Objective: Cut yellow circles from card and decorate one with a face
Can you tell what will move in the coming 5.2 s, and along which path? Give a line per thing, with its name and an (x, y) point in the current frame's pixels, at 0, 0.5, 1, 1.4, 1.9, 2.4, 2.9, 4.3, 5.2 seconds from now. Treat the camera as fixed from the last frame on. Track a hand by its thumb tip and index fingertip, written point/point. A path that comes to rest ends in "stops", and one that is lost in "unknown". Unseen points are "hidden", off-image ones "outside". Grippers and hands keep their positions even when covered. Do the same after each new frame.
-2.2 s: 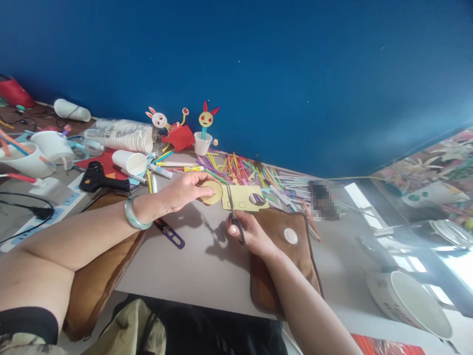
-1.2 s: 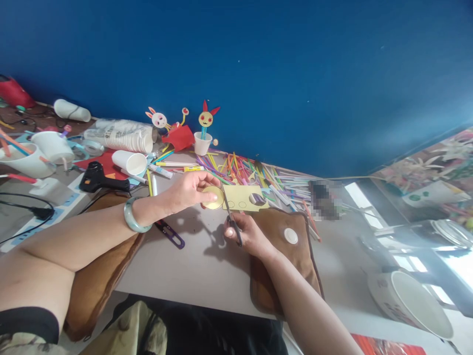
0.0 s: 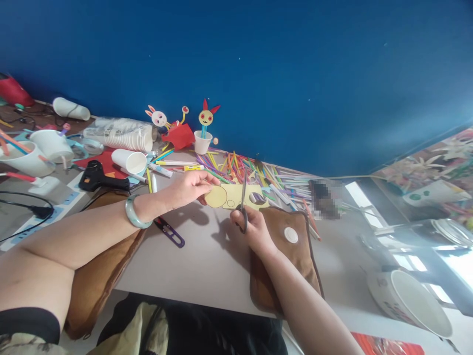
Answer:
black-handled scissors: (243, 207) (240, 202) (232, 206) (248, 197) (249, 200) (250, 200) (236, 210) stops
yellow card sheet with drawn circles: (245, 196) (241, 194) (241, 194) (234, 202) (233, 203) (234, 205) (234, 204) (212, 162) (215, 166)
large yellow card circle: (215, 196) (187, 207) (168, 212) stops
left hand: (214, 188)/(218, 184) (192, 201)/(194, 204) (176, 204)/(178, 208) (204, 199)/(191, 202) (209, 199)/(208, 197) (213, 206)/(217, 193) (207, 197)/(211, 193) (214, 175)/(215, 169) (218, 179)/(220, 176)
right hand: (231, 209)/(239, 223) (239, 209)/(249, 215) (230, 214)/(232, 212) (246, 206)/(251, 206) (252, 210)/(253, 205) (252, 207)/(257, 205) (243, 218)/(244, 215) (225, 216)/(234, 222) (225, 215)/(235, 224)

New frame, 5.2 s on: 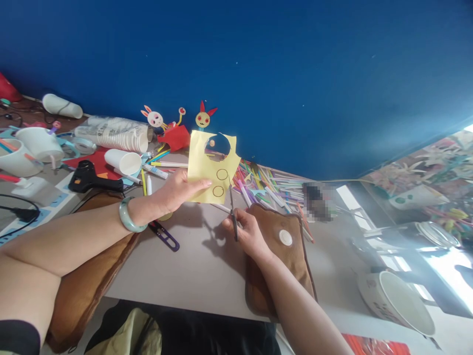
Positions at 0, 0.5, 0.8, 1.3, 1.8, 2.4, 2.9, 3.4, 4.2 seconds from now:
yellow card sheet with drawn circles: (211, 169) (212, 171) (212, 172) (216, 181) (216, 180) (217, 181) (217, 183) (219, 179) (223, 174)
left hand: (214, 182)/(217, 178) (215, 186)/(215, 182) (215, 185)/(216, 182) (218, 195)/(221, 187) (217, 195)/(220, 186) (218, 197)/(221, 187) (219, 198)/(221, 189) (218, 195)/(221, 189) (216, 189)/(219, 187)

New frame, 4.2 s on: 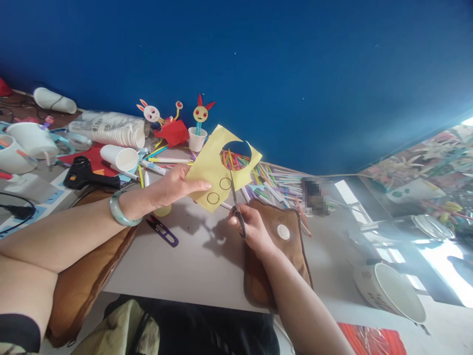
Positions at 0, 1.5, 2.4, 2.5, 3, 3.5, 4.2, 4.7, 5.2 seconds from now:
yellow card sheet with drawn circles: (221, 169) (224, 169) (226, 171) (225, 171) (225, 173) (226, 176) (232, 172) (235, 174) (235, 174)
left hand: (214, 184)/(217, 182) (209, 182)/(212, 174) (208, 177)/(209, 170) (208, 177)/(209, 171) (208, 177)/(211, 169) (208, 169)/(213, 164) (213, 186)/(213, 189) (212, 182)/(209, 186) (211, 178)/(210, 181)

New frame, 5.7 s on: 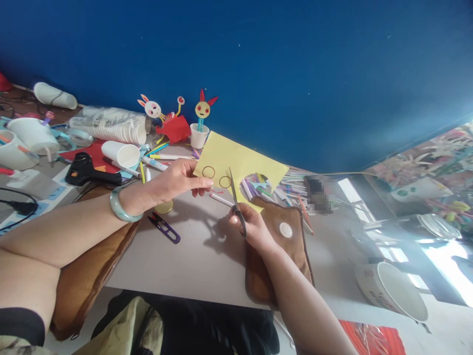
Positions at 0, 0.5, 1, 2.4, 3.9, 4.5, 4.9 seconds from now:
black-handled scissors: (236, 205) (236, 205) (235, 206) (230, 209) (230, 210) (228, 210) (227, 212)
yellow card sheet with drawn circles: (239, 171) (238, 169) (238, 171) (231, 174) (232, 178) stops
left hand: (215, 182)/(213, 185) (214, 179)/(211, 183) (211, 174)/(209, 179) (217, 189)/(212, 196) (216, 183)/(214, 188) (217, 186)/(211, 192) (219, 189)/(210, 196)
right hand: (226, 216)/(236, 222) (226, 217)/(236, 223) (225, 219)/(233, 223) (220, 223)/(230, 224) (220, 223)/(232, 226) (217, 226)/(231, 227) (216, 227)/(229, 226)

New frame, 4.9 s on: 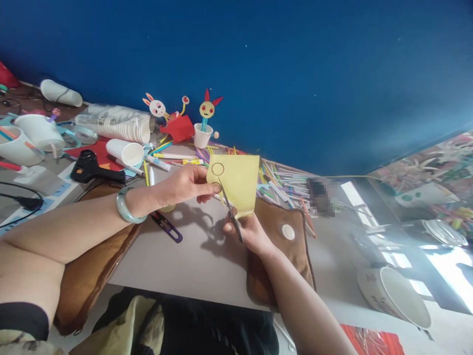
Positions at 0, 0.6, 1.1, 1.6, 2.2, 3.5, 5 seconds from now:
left hand: (223, 190)/(214, 196) (226, 193)/(214, 198) (225, 191)/(216, 196) (225, 192)/(215, 199) (225, 193)/(217, 197) (224, 188)/(208, 194) (215, 178)/(206, 183)

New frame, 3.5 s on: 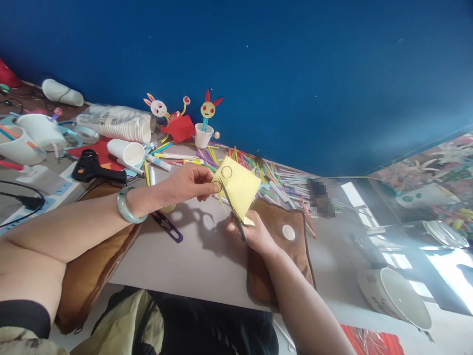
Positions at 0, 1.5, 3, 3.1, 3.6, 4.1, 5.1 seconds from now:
yellow card sheet with drawn circles: (239, 187) (232, 180) (238, 197) (238, 197) (238, 198) (239, 198) (236, 201)
left hand: (224, 188)/(208, 194) (215, 178)/(207, 183) (223, 193)/(212, 197) stops

